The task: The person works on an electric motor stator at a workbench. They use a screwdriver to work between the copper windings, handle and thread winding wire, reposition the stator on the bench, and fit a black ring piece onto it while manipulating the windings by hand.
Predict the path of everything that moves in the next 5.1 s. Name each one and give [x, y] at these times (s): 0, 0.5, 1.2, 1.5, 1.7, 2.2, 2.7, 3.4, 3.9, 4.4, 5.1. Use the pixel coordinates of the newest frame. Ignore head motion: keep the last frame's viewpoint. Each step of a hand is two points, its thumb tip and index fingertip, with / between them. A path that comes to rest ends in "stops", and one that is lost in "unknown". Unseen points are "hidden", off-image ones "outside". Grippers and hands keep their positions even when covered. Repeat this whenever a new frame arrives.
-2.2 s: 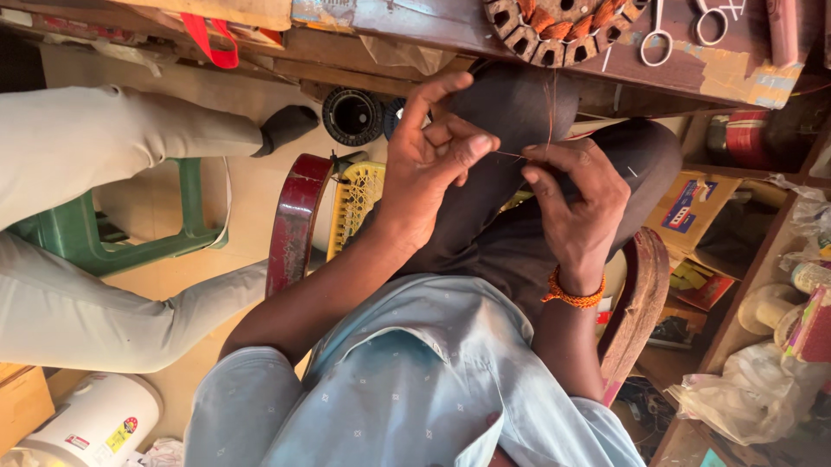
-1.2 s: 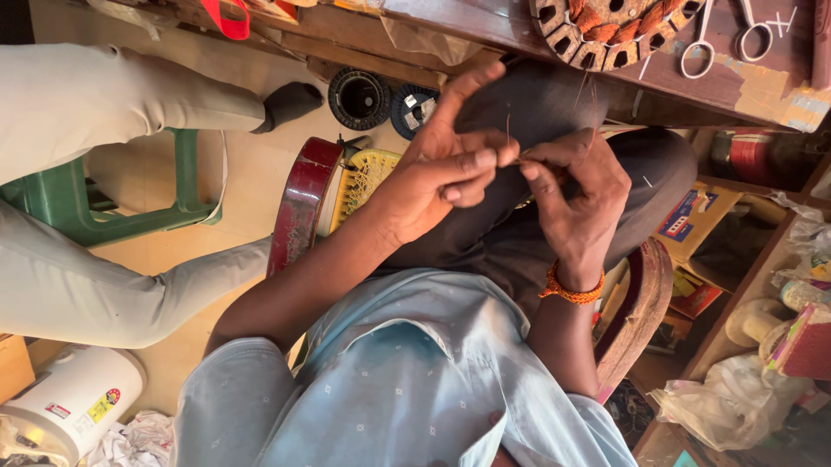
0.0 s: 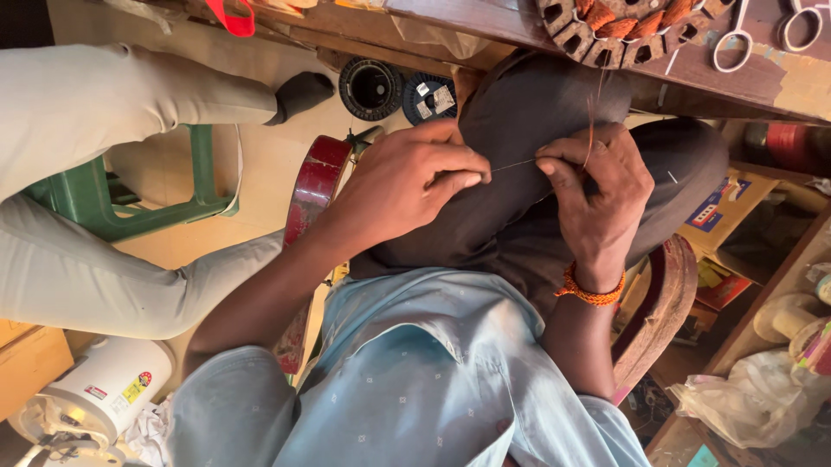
round motor stator with copper windings: [630, 23] [630, 23] [630, 23] [630, 23] [630, 23] [630, 23] outside outside outside outside outside
thin copper wire strand: [514, 165] [497, 181] [468, 204] [455, 215] [461, 214] [482, 222] [513, 131] [471, 148] [530, 172] [587, 130] [681, 59]
left hand: [475, 175]/[482, 169] [435, 189]/[432, 186] [425, 229]/[416, 226] [434, 216]/[422, 214] [441, 220]/[429, 217] [465, 121]/[502, 90] [539, 68]/[592, 4] [548, 63]/[601, 10] [518, 95]/[541, 72] outside outside
right hand: [543, 159]/[551, 151] [537, 182]/[555, 169] [496, 232]/[510, 199] [468, 232]/[477, 206] [469, 223]/[476, 208] [504, 224]/[507, 217] [466, 219]/[460, 217] [383, 239]/[395, 233] [578, 298]/[579, 279] [687, 222]/[688, 204] [727, 58]/[716, 60]

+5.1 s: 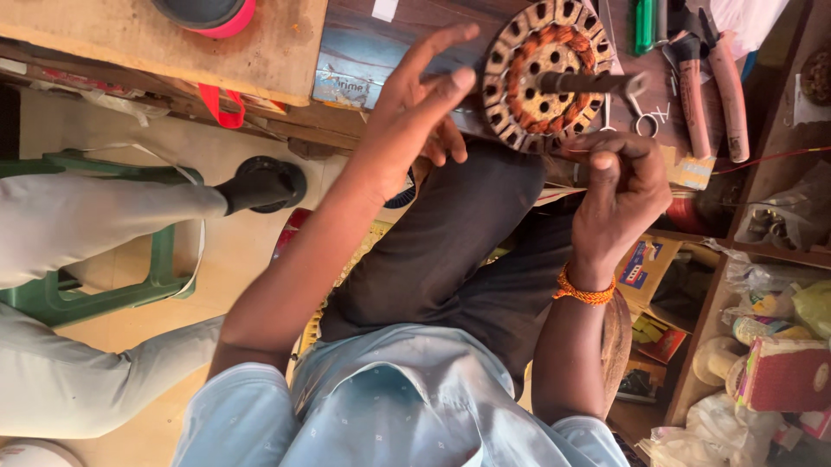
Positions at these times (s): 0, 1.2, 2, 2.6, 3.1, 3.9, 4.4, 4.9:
round motor stator with copper windings: [549, 75] [549, 49] stops
thin copper wire strand: [578, 150] [545, 235] [558, 189] [571, 143] [535, 176] [566, 126] [594, 140] [590, 142]
left hand: [462, 78]/[467, 36] [519, 240]/[543, 224] [434, 107]/[434, 60] [526, 165]/[531, 134] [510, 166]/[502, 160] [481, 96]/[464, 35] [476, 90]/[483, 48] [476, 88]/[488, 49]
right hand: [605, 150]/[602, 151] [527, 242]/[547, 230] [655, 120]/[653, 126] [589, 135]/[603, 128] [574, 166]/[585, 161] [576, 45]/[586, 48] [573, 61]/[587, 64] [573, 77]/[589, 79]

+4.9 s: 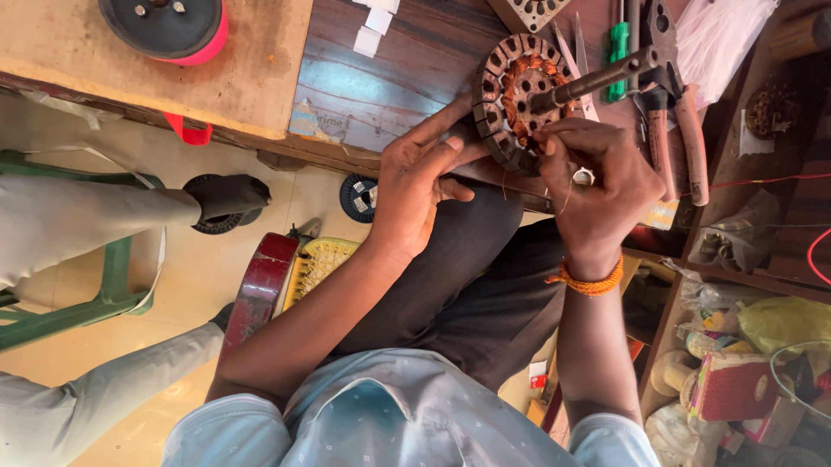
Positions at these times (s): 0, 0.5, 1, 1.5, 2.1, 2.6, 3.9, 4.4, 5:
thin copper wire strand: [566, 197] [574, 199] [568, 213] [571, 215] [567, 212] [573, 205] [563, 167] [579, 174] [575, 151]
left hand: [457, 139]/[467, 97] [456, 140]/[467, 96] [454, 141]/[470, 101] [454, 140]/[469, 101] [453, 141]/[466, 99] [468, 168]/[467, 97] [485, 132]/[442, 45] [457, 186]/[426, 91] [361, 253]/[359, 213]
right hand: [550, 134]/[566, 138] [548, 130]/[565, 136] [540, 142]/[555, 148] [544, 140]/[557, 147] [532, 155]/[545, 155] [531, 140]/[534, 124] [529, 126]/[528, 112] [538, 129]/[538, 121] [531, 120]/[533, 110]

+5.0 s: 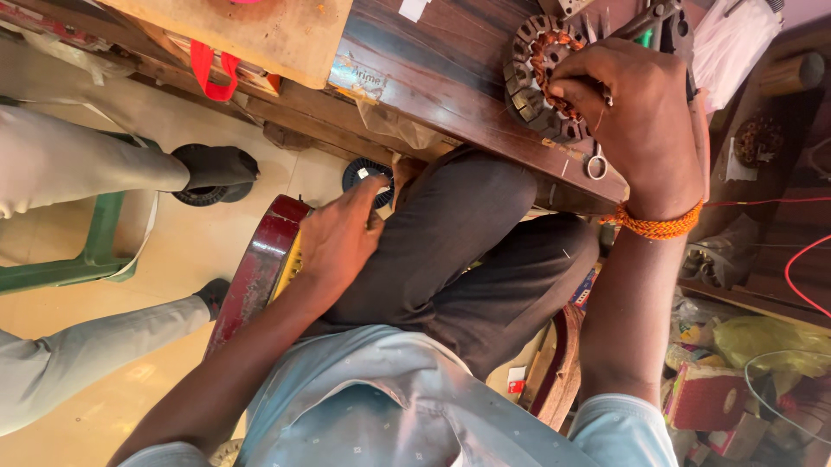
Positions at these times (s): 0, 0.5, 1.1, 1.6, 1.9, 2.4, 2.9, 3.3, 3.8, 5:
round motor stator with copper windings: [545, 75] [539, 73] [562, 84] [569, 80] [586, 82] [620, 20] [619, 6] [619, 9] [622, 31] [609, 3]
thin copper wire strand: [600, 117] [581, 111] hidden hidden hidden hidden hidden hidden hidden hidden
left hand: [373, 215]/[378, 173] [333, 223]/[340, 204] [450, 84]/[520, 51] [512, 84]/[556, 71] [534, 91]/[577, 60] [586, 43]/outside [590, 30]/outside [584, 31]/outside [588, 59]/outside [570, 32]/outside
right hand: [561, 86]/[565, 75] [560, 63]/[560, 54] [571, 115]/[577, 97] [539, 147]/[576, 96] [578, 124]/[600, 79] [610, 46]/[648, 9] [539, 160]/[591, 125] [563, 138]/[586, 114] [574, 79]/[599, 71] [696, 154]/[657, 136]

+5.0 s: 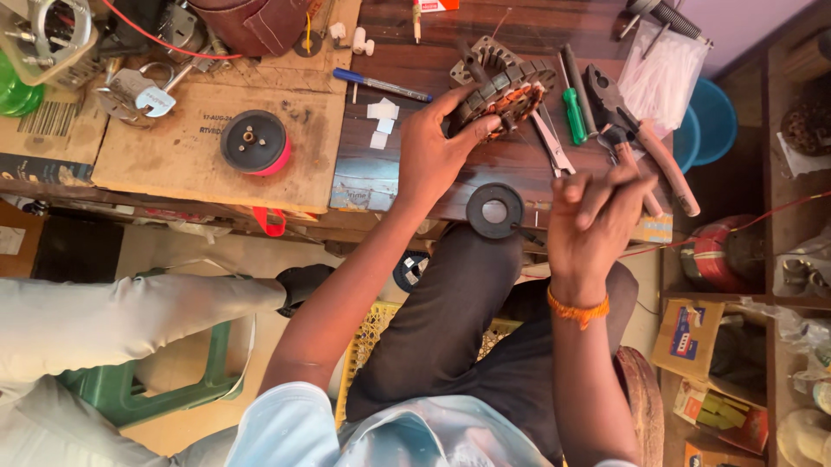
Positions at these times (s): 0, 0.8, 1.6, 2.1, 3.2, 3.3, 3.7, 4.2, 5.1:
round motor stator with copper windings: [504, 99] [474, 122] [478, 139] stops
black plastic ring: [495, 210] [495, 210] [517, 243] [528, 195] stops
thin copper wire strand: hidden hidden hidden hidden hidden hidden [505, 224] [479, 226] hidden
left hand: [497, 121]/[478, 86] [475, 161]/[459, 137] [505, 278]/[498, 251] [524, 250]/[539, 226] [522, 217]/[522, 209] [511, 222]/[512, 214] [464, 241]/[458, 238] [461, 238]/[463, 223] [414, 226]/[413, 216]
right hand: [649, 181]/[607, 175] [656, 156]/[622, 178] [631, 138]/[593, 161] [640, 143]/[598, 164] [531, 164]/[523, 161] [518, 191]/[517, 181] [534, 217]/[539, 198] [460, 239]/[473, 202] [526, 200]/[509, 217]

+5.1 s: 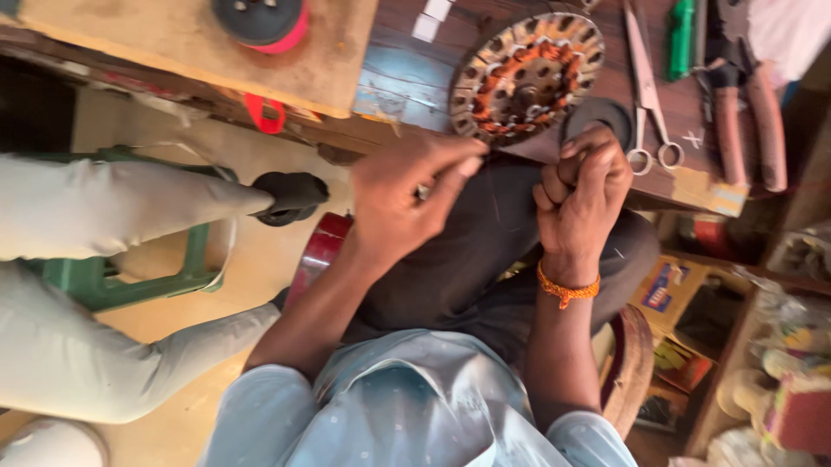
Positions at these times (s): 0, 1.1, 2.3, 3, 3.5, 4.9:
round motor stator with copper windings: [527, 78] [527, 78] [576, 52] [574, 46] [574, 44] [586, 9]
thin copper wire strand: hidden [543, 193] [654, 132] [578, 70] [572, 71] hidden
left hand: [470, 156]/[473, 144] [536, 190]/[530, 188] [538, 97]/[522, 30] [538, 98]/[525, 33] [539, 98]/[522, 32] outside
right hand: [603, 144]/[572, 159] [525, 194]/[539, 179] [665, 148]/[663, 152] [592, 60]/[613, 75] [582, 68]/[596, 66] outside

